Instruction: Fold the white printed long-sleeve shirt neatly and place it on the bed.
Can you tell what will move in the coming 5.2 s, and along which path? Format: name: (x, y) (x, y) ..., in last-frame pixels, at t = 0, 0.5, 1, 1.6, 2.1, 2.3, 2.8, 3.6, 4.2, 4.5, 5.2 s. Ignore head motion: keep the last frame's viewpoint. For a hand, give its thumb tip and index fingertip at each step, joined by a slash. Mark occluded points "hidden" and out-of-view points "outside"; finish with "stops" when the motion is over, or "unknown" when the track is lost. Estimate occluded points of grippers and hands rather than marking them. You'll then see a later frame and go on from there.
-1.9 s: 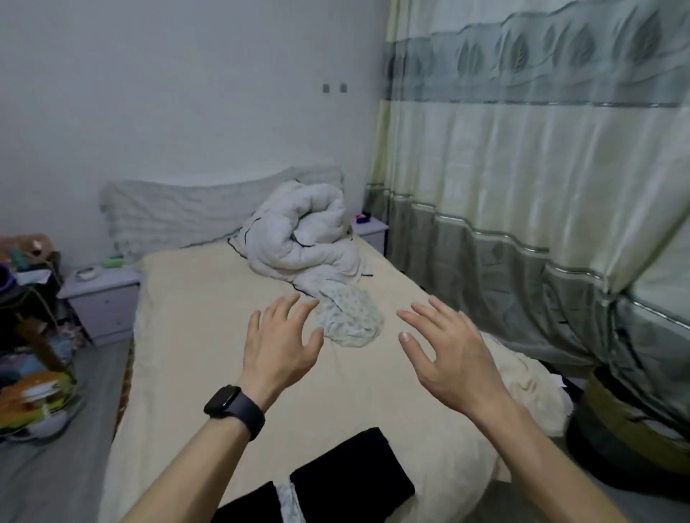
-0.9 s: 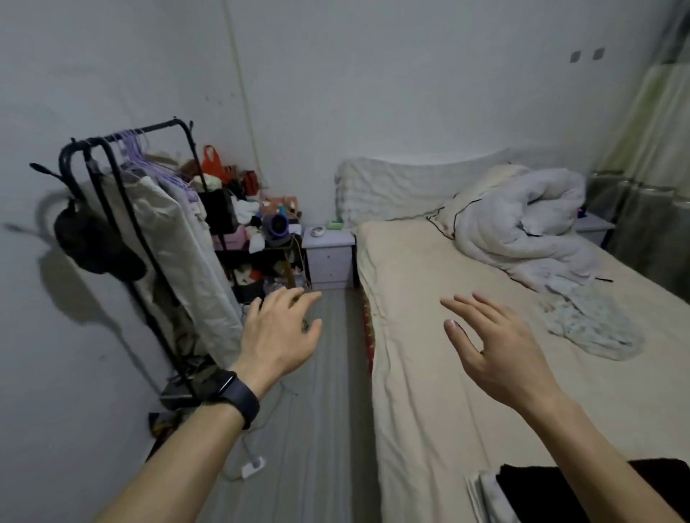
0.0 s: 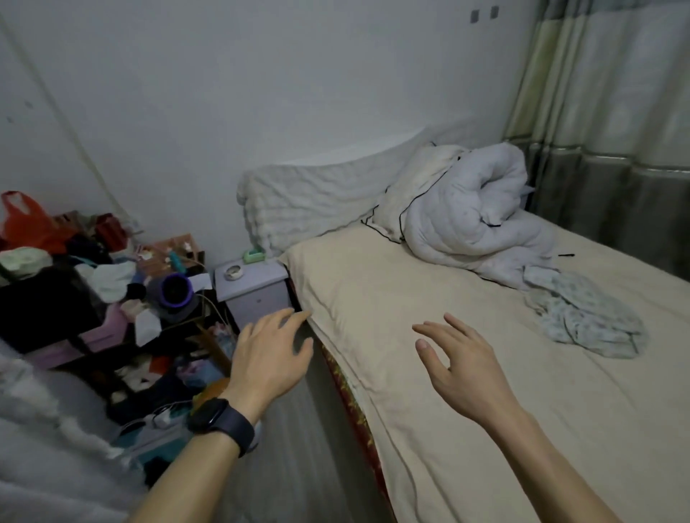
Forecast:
white printed long-sleeve shirt: (588, 314) (588, 314) (588, 314) (588, 314) (588, 314) (588, 314) (577, 311) (480, 280) (414, 236) (444, 213) (451, 205)
left hand: (309, 337)/(306, 309) (320, 244)/(326, 229) (372, 258)/(382, 254) (390, 309)/(395, 314) (462, 332)/(476, 331) (486, 338)/(501, 337) (544, 339)/(551, 337) (458, 277)/(456, 280) (430, 162)/(429, 166) (437, 136)/(436, 143) (444, 112)/(442, 117)
right hand: (422, 342)/(415, 329) (395, 254)/(398, 248) (416, 279)/(421, 280) (406, 334)/(407, 341) (492, 352)/(508, 354) (500, 361)/(517, 366) (503, 363)/(521, 364) (441, 292)/(453, 299) (429, 167)/(434, 176) (443, 147)/(451, 138) (441, 178)/(448, 182)

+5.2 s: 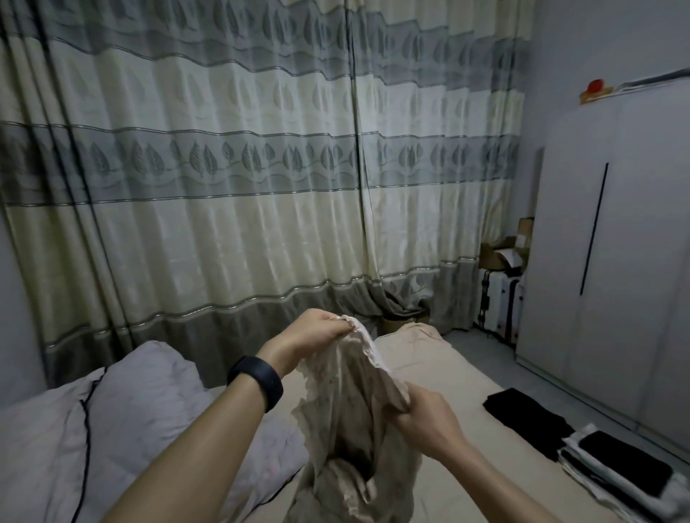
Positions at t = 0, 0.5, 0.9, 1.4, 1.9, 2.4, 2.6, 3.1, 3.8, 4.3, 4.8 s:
white printed long-sleeve shirt: (354, 437) outside outside outside (345, 513) (353, 497) (358, 514) (355, 508) outside outside (328, 519)
left hand: (355, 324)/(344, 333) (286, 414)/(287, 433) (271, 472)/(283, 464) (291, 486)/(294, 480) (266, 399)/(275, 412) (295, 397)/(296, 424) (289, 396)/(305, 421) (267, 377)/(275, 405) (294, 422)/(283, 441) (268, 446)/(250, 455) (222, 431)/(223, 427)
right hand: (390, 409)/(397, 406) (419, 466)/(416, 457) (442, 461)/(445, 470) (420, 502)/(423, 498) (397, 391)/(410, 427) (417, 362)/(417, 394) (423, 365)/(413, 392) (410, 367)/(401, 398) (424, 388)/(436, 433) (410, 512)/(411, 469) (414, 404)/(429, 420)

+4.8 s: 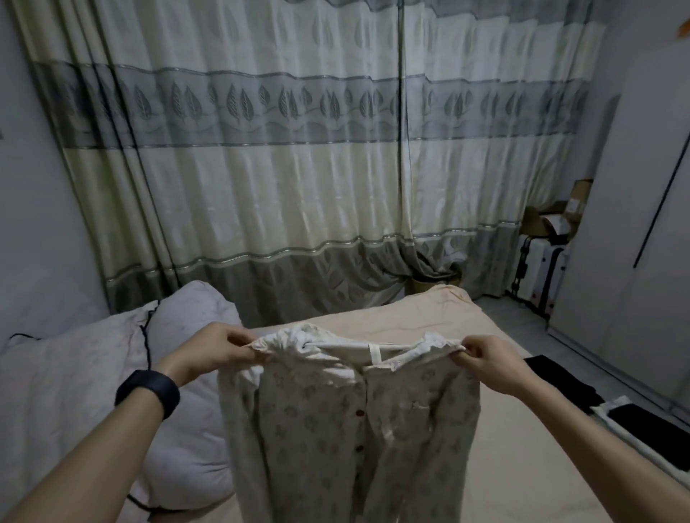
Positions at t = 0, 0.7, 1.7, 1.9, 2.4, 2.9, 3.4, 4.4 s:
white printed long-sleeve shirt: (358, 442) outside outside outside outside outside outside outside
left hand: (268, 356)/(269, 352) (285, 432)/(282, 429) outside outside outside outside (253, 483)/(261, 494) (268, 504)/(272, 520)
right hand: (450, 351)/(464, 366) (441, 390)/(430, 388) (651, 480)/(652, 483) (626, 478)/(623, 472) outside (587, 465)/(607, 490) (587, 455)/(599, 478) (606, 460)/(603, 496)

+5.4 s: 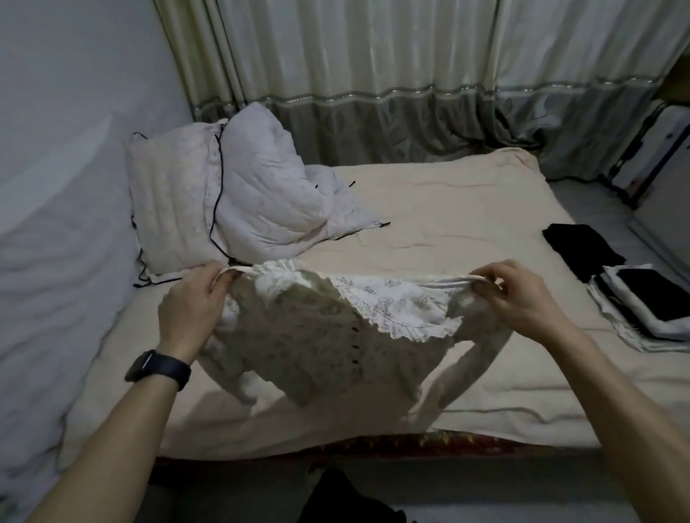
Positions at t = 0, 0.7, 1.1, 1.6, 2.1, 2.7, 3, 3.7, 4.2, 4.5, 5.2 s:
white printed long-sleeve shirt: (354, 345) (336, 319) (339, 308) (348, 344) (345, 349) (341, 353) (349, 333) (374, 310) (413, 285) (420, 274) (438, 269)
left hand: (229, 269)/(228, 278) (280, 253)/(271, 268) (309, 260)/(303, 250) (292, 386)/(273, 386) (263, 417)/(260, 428) (375, 362)/(375, 343) (394, 340)/(394, 329) (441, 310)/(441, 297) (491, 307)/(487, 305) (528, 314)/(503, 325) (538, 315)/(540, 312)
right hand: (476, 287)/(469, 282) (409, 264)/(413, 273) (383, 263)/(394, 254) (394, 393)/(417, 397) (406, 416)/(409, 419) (433, 388)/(452, 383) (497, 329)/(499, 323) (516, 341)/(533, 339) (552, 326)/(551, 334) (542, 333)/(528, 353) (540, 348)/(546, 347)

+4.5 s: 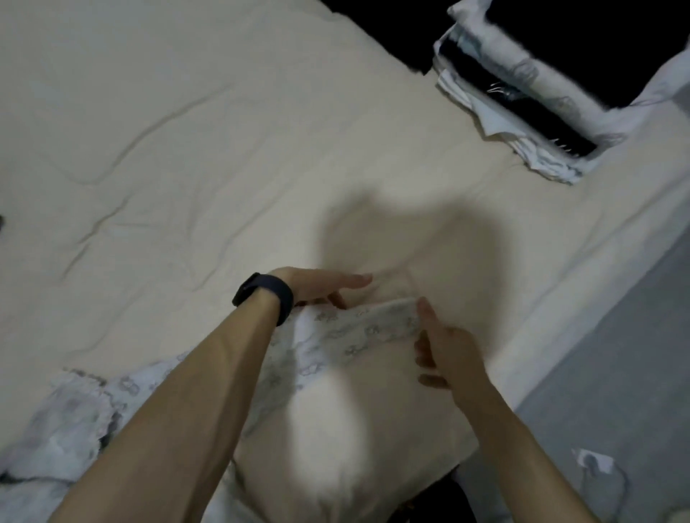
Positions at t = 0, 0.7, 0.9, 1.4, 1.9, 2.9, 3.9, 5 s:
white printed long-sleeve shirt: (81, 474) (103, 434) (125, 505) outside outside outside outside outside
left hand: (374, 280)/(349, 313) (391, 245)/(391, 225) (309, 294)/(299, 271) (80, 503)/(58, 492) outside outside/(8, 515) outside outside
right hand: (418, 299)/(415, 341) (427, 308)/(436, 304) (425, 327)/(435, 314) (168, 433)/(172, 406) (66, 385)/(97, 390) (84, 499)/(85, 454) outside outside

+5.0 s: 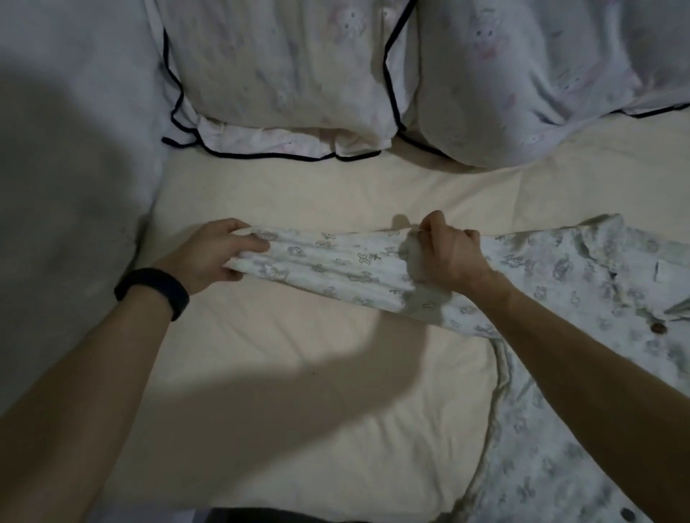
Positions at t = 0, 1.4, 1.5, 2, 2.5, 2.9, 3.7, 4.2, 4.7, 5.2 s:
white printed long-sleeve shirt: (615, 431) (555, 346) (548, 340) (629, 429) (629, 429) (616, 419) (631, 451) (627, 442) (620, 438) (622, 447)
left hand: (270, 246)/(264, 242) (240, 265)/(235, 272) (229, 266)/(224, 272) (358, 291)/(356, 256) (503, 473)/(467, 444) outside/(464, 508) outside outside outside outside
right hand: (423, 236)/(426, 236) (310, 232)/(315, 227) (308, 223)/(313, 221) (475, 306)/(501, 281) (638, 473)/(650, 458) outside outside outside outside outside

